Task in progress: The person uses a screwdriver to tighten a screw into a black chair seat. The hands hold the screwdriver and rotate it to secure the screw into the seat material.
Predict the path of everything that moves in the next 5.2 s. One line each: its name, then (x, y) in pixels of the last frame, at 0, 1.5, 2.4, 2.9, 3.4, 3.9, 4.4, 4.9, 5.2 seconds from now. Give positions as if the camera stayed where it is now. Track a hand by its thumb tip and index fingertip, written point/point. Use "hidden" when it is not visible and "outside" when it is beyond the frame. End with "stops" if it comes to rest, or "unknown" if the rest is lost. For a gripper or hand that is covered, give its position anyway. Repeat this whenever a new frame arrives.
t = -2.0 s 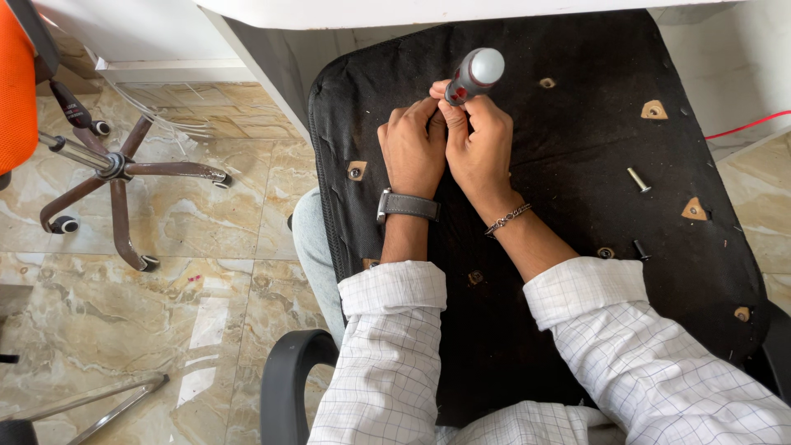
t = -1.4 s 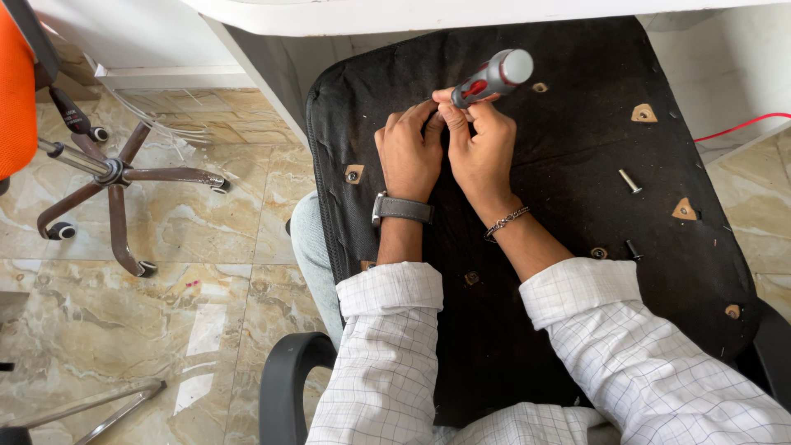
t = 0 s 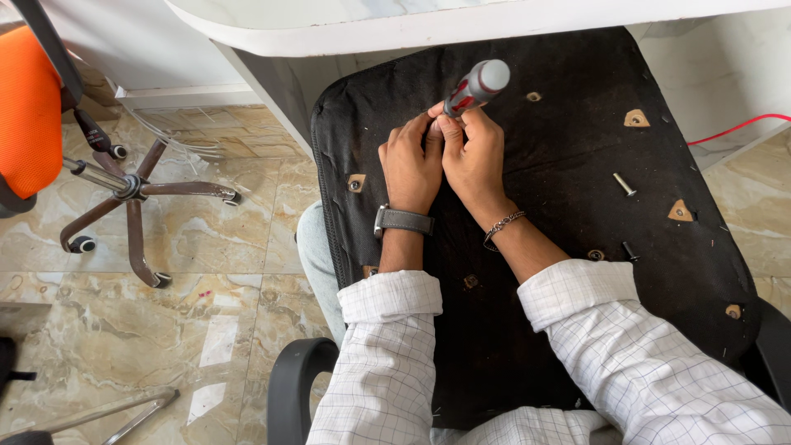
grey and red screwdriver: (471, 90) (475, 86) (459, 76) (478, 106) (465, 106) (476, 120) (470, 111) stops
right hand: (438, 111)/(434, 112) (435, 111)/(439, 110) (432, 106)/(437, 106) (460, 121)/(474, 83) (447, 125)/(460, 86) (441, 124)/(458, 92) (444, 129)/(448, 103) stops

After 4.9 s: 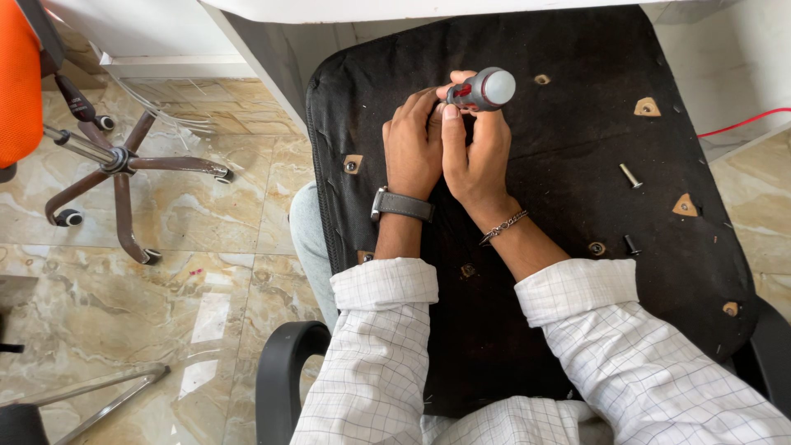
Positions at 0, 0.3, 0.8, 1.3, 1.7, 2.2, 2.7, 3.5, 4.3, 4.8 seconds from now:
grey and red screwdriver: (476, 91) (476, 91) (473, 95) (477, 93) (476, 90) (476, 97) (465, 97) (469, 89) (471, 116) (488, 98)

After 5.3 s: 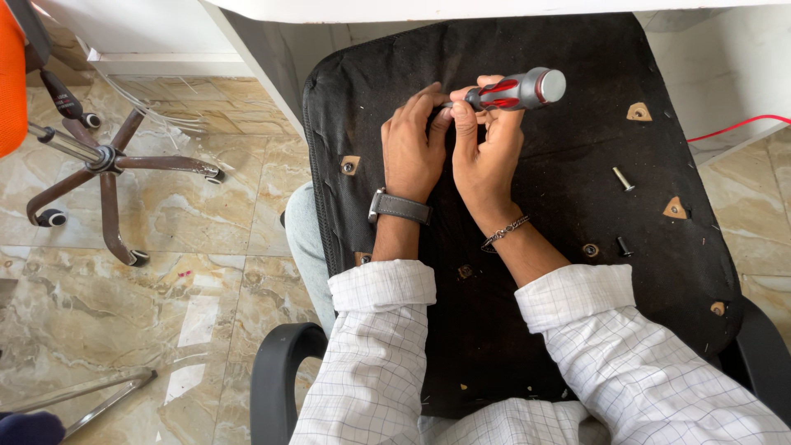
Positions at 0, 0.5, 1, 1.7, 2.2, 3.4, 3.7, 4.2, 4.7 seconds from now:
grey and red screwdriver: (506, 94) (492, 94) (485, 110) (494, 110) (497, 99) (494, 105) (488, 102) (490, 101) (484, 106)
left hand: (450, 107)/(447, 101) (451, 104)/(448, 91) (455, 107)/(457, 93) (453, 104)/(457, 87) (456, 105)/(455, 88) (455, 108)/(457, 92) (452, 108)/(454, 91) stops
right hand: (457, 105)/(478, 80) (458, 109)/(473, 96) (446, 113)/(457, 95) (456, 112)/(469, 88) (463, 115)/(481, 79) (452, 108)/(466, 93) (463, 117)/(478, 82) (462, 116)/(478, 82) (457, 117)/(468, 86)

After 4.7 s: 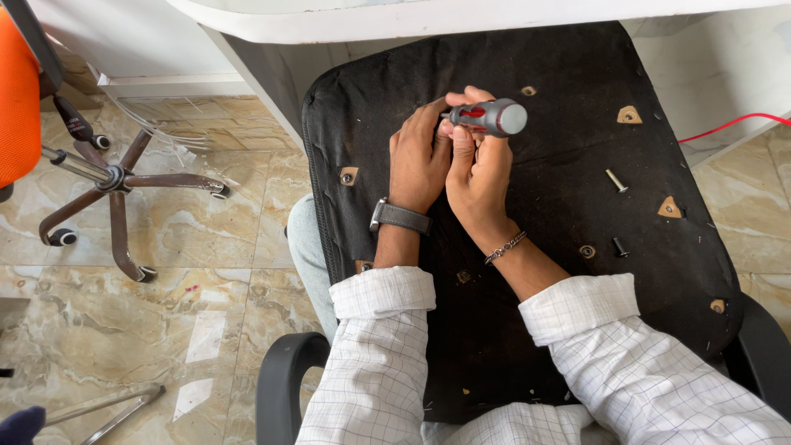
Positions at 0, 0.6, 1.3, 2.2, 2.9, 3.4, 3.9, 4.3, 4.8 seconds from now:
grey and red screwdriver: (481, 116) (483, 114) (500, 131) (501, 112) (500, 116) (505, 110) (495, 110) (481, 117) (475, 120)
left hand: (454, 121)/(449, 97) (450, 120)/(447, 97) (453, 126)/(444, 102) (440, 122)/(433, 104) (434, 120)/(429, 96) (446, 124)/(439, 110) (441, 117)/(439, 106) stops
right hand: (455, 128)/(465, 98) (454, 127)/(469, 94) (456, 123)/(483, 89) (465, 124)/(494, 93) (465, 126)/(488, 99) (469, 123)/(495, 93) (463, 123)/(486, 89) (454, 129)/(472, 95) (448, 124)/(457, 106)

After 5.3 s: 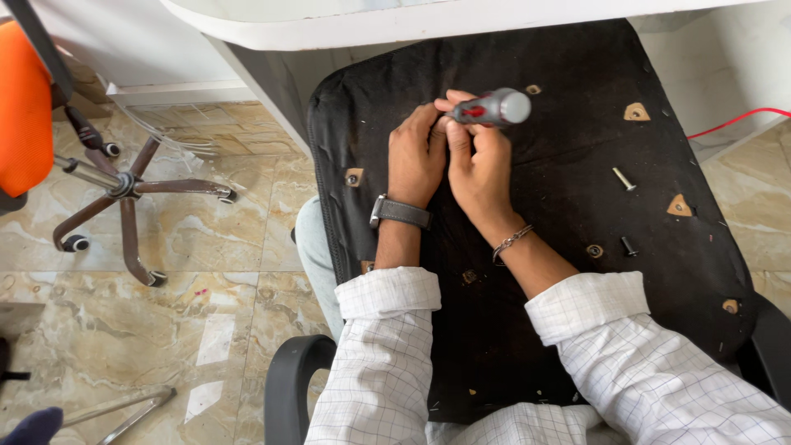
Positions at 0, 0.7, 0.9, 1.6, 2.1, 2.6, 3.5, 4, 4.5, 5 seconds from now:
grey and red screwdriver: (483, 110) (478, 96) (468, 92) (482, 84) (479, 98) (505, 86) (493, 108) (507, 104) (499, 104) (495, 106)
right hand: (449, 118)/(445, 98) (440, 109)/(443, 104) (442, 110)/(437, 99) (442, 110)/(441, 104) (446, 112)/(435, 104) (448, 109)/(453, 108) (452, 120)/(471, 96) (463, 112)/(483, 92) (455, 119)/(474, 97) (455, 119)/(472, 93)

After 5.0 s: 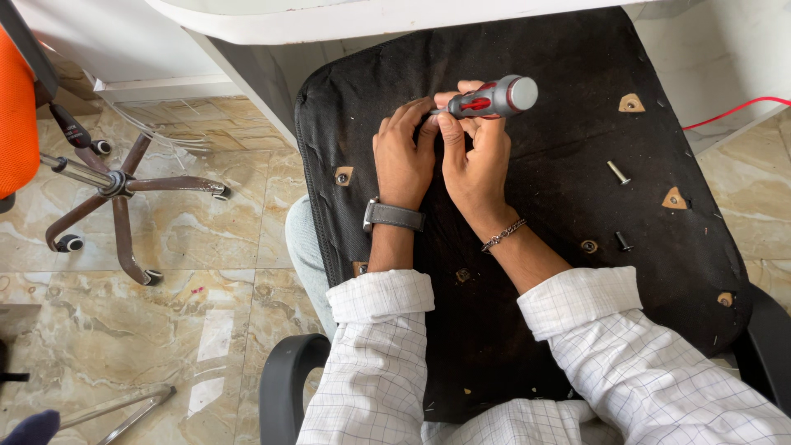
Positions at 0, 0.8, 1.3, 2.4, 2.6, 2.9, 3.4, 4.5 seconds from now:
grey and red screwdriver: (484, 100) (503, 109) (499, 100) (479, 97) (468, 97) (468, 84) (445, 39) (450, 52)
left hand: (438, 115)/(433, 101) (440, 117)/(427, 97) (433, 114)/(434, 104) (435, 112)/(433, 111) (434, 110)/(429, 120) (436, 109)/(437, 92) (429, 106)/(403, 74) (433, 117)/(426, 95)
right hand: (444, 115)/(460, 87) (464, 110)/(466, 96) (460, 110)/(475, 89) (438, 123)/(455, 84) (434, 110)/(432, 93) (432, 104)/(434, 100) (425, 88)/(418, 93) (423, 97)/(424, 99)

